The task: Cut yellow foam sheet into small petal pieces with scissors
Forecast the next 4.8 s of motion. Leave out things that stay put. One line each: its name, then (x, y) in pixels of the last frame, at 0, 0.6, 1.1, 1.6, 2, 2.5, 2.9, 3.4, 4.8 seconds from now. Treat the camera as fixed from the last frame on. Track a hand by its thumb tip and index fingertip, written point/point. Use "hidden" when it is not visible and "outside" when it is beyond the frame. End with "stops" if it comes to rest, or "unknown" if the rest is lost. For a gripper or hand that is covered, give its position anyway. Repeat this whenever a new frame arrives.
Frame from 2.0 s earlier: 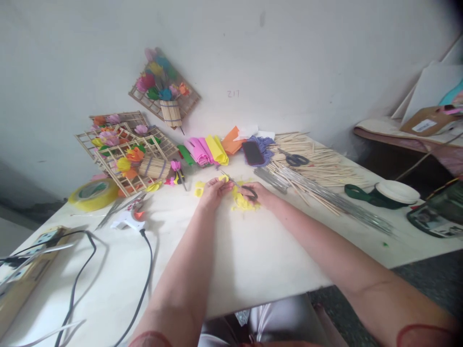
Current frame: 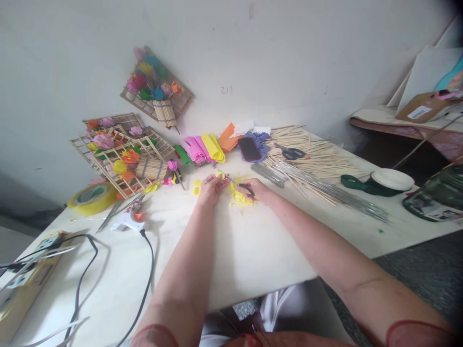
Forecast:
black-handled scissors: (240, 186) (242, 186) (242, 186) (242, 186) (241, 186) (241, 187) (241, 187) (243, 188) (249, 181)
right hand: (236, 191)/(241, 192) (236, 189)/(242, 192) (236, 188)/(241, 192) (237, 189)/(242, 192) (236, 189)/(240, 192) (236, 190)/(240, 193) (235, 190)/(241, 193) (238, 191)/(244, 193) (242, 183)/(247, 187)

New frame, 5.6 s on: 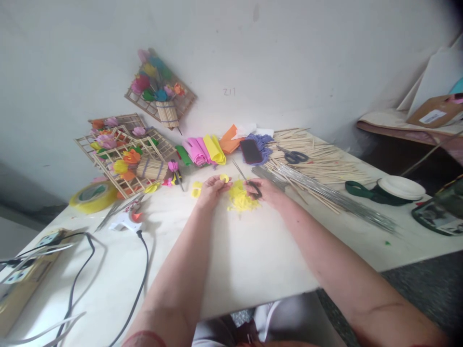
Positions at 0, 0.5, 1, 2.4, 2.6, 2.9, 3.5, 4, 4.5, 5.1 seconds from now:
black-handled scissors: (248, 182) (254, 180) hidden (249, 180) (251, 177) (254, 176) (257, 178) (259, 169) stops
small yellow foam piece: (224, 178) (220, 179) (211, 187) stops
folded yellow foam strip: hidden hidden hidden hidden hidden hidden (246, 192) (248, 182) (245, 186) (243, 185)
left hand: (226, 181)/(224, 178) (218, 173)/(220, 177) (203, 183)/(201, 180) (241, 192)/(240, 189) (237, 193)/(240, 189) (239, 196)/(241, 191) (241, 198)/(241, 194) (240, 190)/(238, 190) (243, 182)/(242, 177) (240, 183)/(239, 183)

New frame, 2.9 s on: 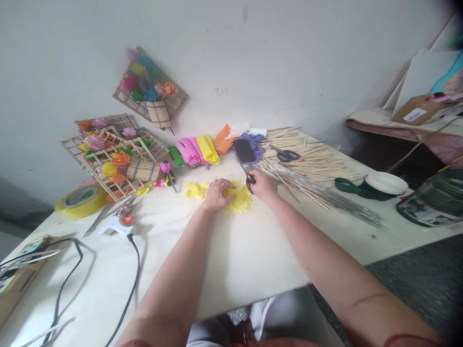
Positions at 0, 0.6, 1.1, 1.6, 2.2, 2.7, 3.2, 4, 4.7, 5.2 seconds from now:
black-handled scissors: (247, 175) (250, 178) (252, 168) (249, 171) (249, 169) (243, 176) (246, 173) (243, 181) (239, 187) (236, 187)
folded yellow foam strip: hidden (240, 191) (241, 182) (238, 186) (236, 184) (234, 182) (238, 176) (217, 172) stops
left hand: (233, 195)/(235, 190) (235, 198)/(234, 194) (233, 190)/(231, 189) (235, 182)/(235, 177) (233, 183)/(232, 183) (231, 183)/(233, 181) (235, 182)/(232, 180) (221, 177)/(217, 179) (218, 178)/(216, 180) (218, 180)/(216, 180)
right hand: (248, 182)/(246, 175) (250, 185)/(248, 180) (251, 176)/(249, 167) (244, 180)/(243, 170) (244, 178)/(244, 171) (236, 184)/(239, 178) (241, 181)/(240, 174) (234, 186)/(238, 183) (235, 190)/(236, 192) (232, 191)/(237, 194)

